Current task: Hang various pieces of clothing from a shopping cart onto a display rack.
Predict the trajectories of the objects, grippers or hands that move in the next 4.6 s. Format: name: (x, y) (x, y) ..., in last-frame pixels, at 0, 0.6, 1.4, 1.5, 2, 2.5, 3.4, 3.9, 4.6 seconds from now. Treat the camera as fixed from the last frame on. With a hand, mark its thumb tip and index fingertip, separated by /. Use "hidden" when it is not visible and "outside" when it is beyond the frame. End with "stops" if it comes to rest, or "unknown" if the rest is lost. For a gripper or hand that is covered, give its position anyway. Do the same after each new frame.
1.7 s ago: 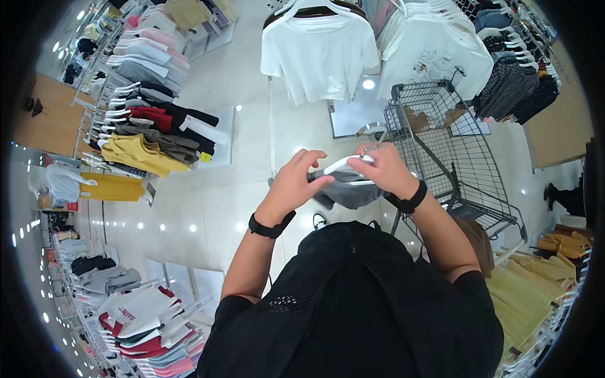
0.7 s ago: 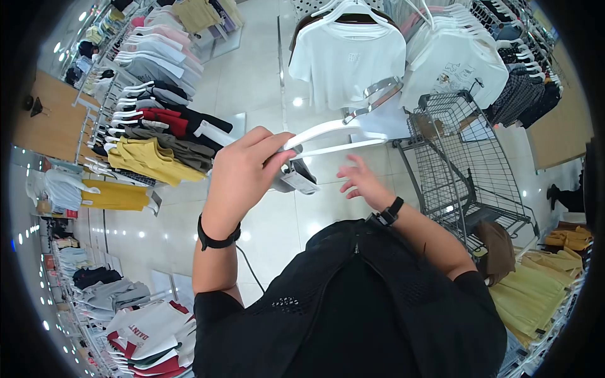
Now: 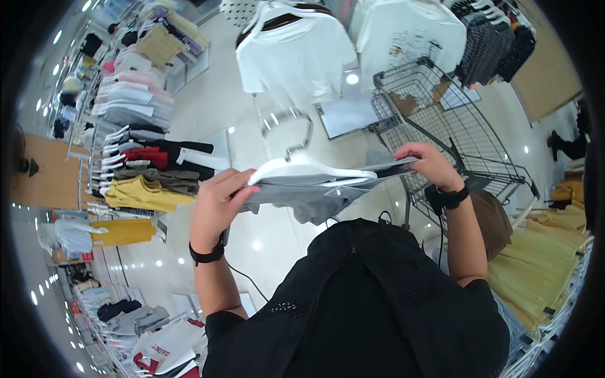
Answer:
gray top: (317, 197) (410, 195) (284, 213) (278, 213) (260, 222) (274, 198) (409, 175) (346, 177) (342, 149)
white plastic hanger: (304, 169) (402, 173) (328, 186) (299, 193) (256, 196) (261, 173) (399, 152) (373, 143) (374, 115)
left hand: (256, 187)/(254, 171) (365, 189)/(361, 178) (271, 209)/(267, 189) (245, 216)/(239, 195) (216, 215)/(212, 198) (221, 200)/(214, 182) (358, 168)/(353, 154) (274, 182)/(264, 170) (284, 257)/(286, 258)
right hand: (408, 162)/(397, 155) (458, 183)/(450, 166) (337, 180)/(331, 173) (324, 177)/(320, 169) (269, 209)/(259, 196) (387, 154)/(377, 150) (447, 159)/(441, 140) (408, 156)/(409, 150) (382, 145)/(385, 150)

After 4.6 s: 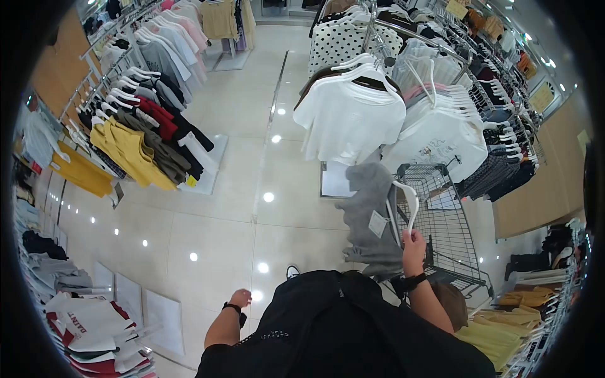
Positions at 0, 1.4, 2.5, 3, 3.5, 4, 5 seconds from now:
gray top: (369, 219) (406, 135) (359, 91) (370, 80) (343, 102) (362, 94) (362, 94)
white plastic hanger: (408, 203) (433, 105) (378, 48) (392, 42) (368, 70) stops
left hand: (250, 290)/(251, 291) (325, 125)/(317, 111) (335, 80)/(348, 65) (334, 81)/(349, 68) (337, 85)/(344, 67) (320, 104)/(315, 94) (321, 187)/(318, 190)
right hand: (404, 229)/(404, 234) (436, 124)/(438, 127) (395, 59)/(396, 56) (410, 52)/(413, 51) (391, 79)/(388, 74) (408, 129)/(409, 128) (434, 122)/(437, 119)

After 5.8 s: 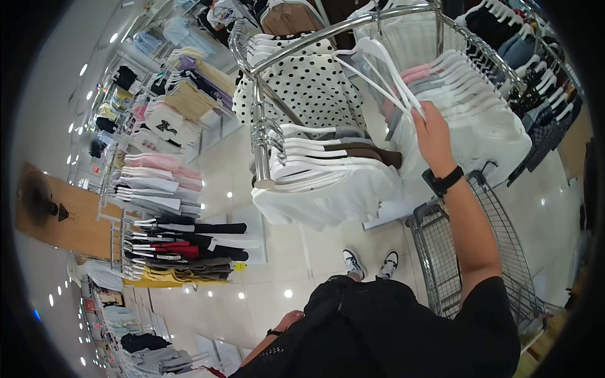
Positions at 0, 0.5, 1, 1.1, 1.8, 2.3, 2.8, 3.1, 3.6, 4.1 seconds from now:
white plastic hanger: (383, 71) (511, 269) (481, 376) (503, 370) (501, 316) (493, 320) (496, 330) (489, 335) hidden hidden
brown top: (475, 361) (475, 361) (475, 361) (475, 361) (475, 361) (475, 361) (475, 361) (473, 368) (505, 373) hidden
left hand: (303, 314)/(304, 311) (293, 283)/(297, 284) (327, 304)/(330, 306) (338, 324)/(341, 326) (389, 372)/(393, 361) outside outside outside outside outside
right hand: (416, 109)/(419, 106) (474, 294)/(468, 294) (466, 377)/(470, 371) (482, 370)/(486, 364) (493, 334)/(497, 325) (485, 341)/(488, 333) (487, 346)/(491, 338) (478, 353)/(484, 347) unknown

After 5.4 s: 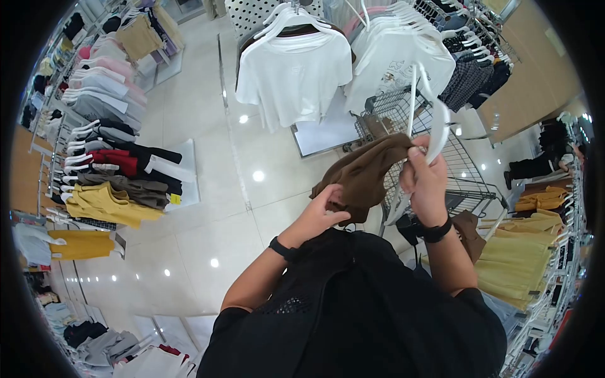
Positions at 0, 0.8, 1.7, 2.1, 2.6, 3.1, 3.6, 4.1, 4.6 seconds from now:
white plastic hanger: (430, 128) (435, 150) (418, 181) (437, 174) (433, 177) (434, 174) (445, 175) (452, 173) (409, 152)
brown top: (364, 175) (407, 178) (424, 213) (423, 208) (418, 210) (419, 213) (423, 206) (421, 195) (413, 163)
left hand: (348, 212)/(347, 190) (385, 151)/(385, 142) (447, 202)/(442, 205) (431, 194)/(433, 196) (424, 193)/(424, 193) (418, 201)/(411, 201) (419, 193)/(415, 195) (406, 177)/(401, 175) (401, 190)/(398, 175)
right hand: (413, 147)/(412, 139) (430, 164)/(423, 154) (420, 205)/(411, 201) (429, 200)/(424, 200) (426, 200)/(425, 201) (428, 199)/(426, 201) (437, 200)/(431, 199) (447, 194)/(436, 190) (413, 196)/(397, 181)

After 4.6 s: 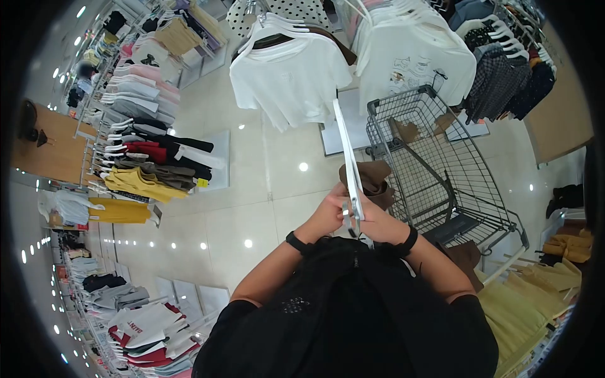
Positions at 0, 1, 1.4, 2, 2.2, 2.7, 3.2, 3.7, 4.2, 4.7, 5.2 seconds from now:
white plastic hanger: (351, 170) (322, 117) (319, 132) (331, 122) (344, 98) (337, 61) (335, 118) (309, 109) (305, 102) (293, 95) (301, 105)
brown top: (371, 181) (265, 144) (266, 153) (246, 144) (256, 137) (281, 119) (287, 125) (292, 122) (296, 116) (292, 119) (293, 132)
left hand: (356, 209)/(357, 192) (237, 139)/(240, 138) (235, 152)/(238, 152) (237, 136)/(244, 129) (252, 119)/(258, 121) (278, 94)/(284, 101) (266, 102)/(268, 108) (265, 104)/(262, 105) (292, 111)/(287, 105) (264, 101)/(264, 100) (268, 119)/(266, 115)
right hand: (344, 221)/(329, 201) (304, 142)/(306, 126) (308, 145)/(316, 135) (324, 145)/(327, 137) (348, 124)/(353, 118) (371, 58)/(348, 71) (346, 102)/(349, 114) (319, 96)/(327, 107) (309, 95)/(313, 101) (351, 107)/(349, 102) (335, 111)/(337, 106)

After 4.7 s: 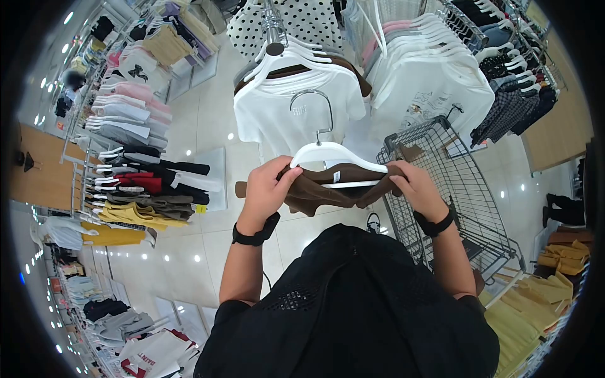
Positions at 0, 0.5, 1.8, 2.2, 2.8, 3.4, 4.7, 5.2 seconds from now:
white plastic hanger: (331, 159) (341, 169) (385, 17) (334, 4) (301, 18) (293, 42) (287, 45) (287, 45)
brown top: (331, 189) (340, 199) (410, 106) (375, 69) (351, 66) (303, 78) (297, 75) (297, 75)
left hand: (298, 168)/(296, 163) (299, 183)/(295, 176) (291, 194)/(291, 190) (282, 202)/(284, 205) (286, 206)/(286, 209) (277, 193)/(279, 195) (276, 181)/(279, 182) (288, 200)/(284, 203)
right hand: (393, 176)/(389, 167) (377, 180)/(379, 173) (429, 37)/(436, 35) (369, 4)/outside (325, 4)/outside (311, 32)/(307, 29) (386, 20)/(387, 17) (387, 50)/(390, 43)

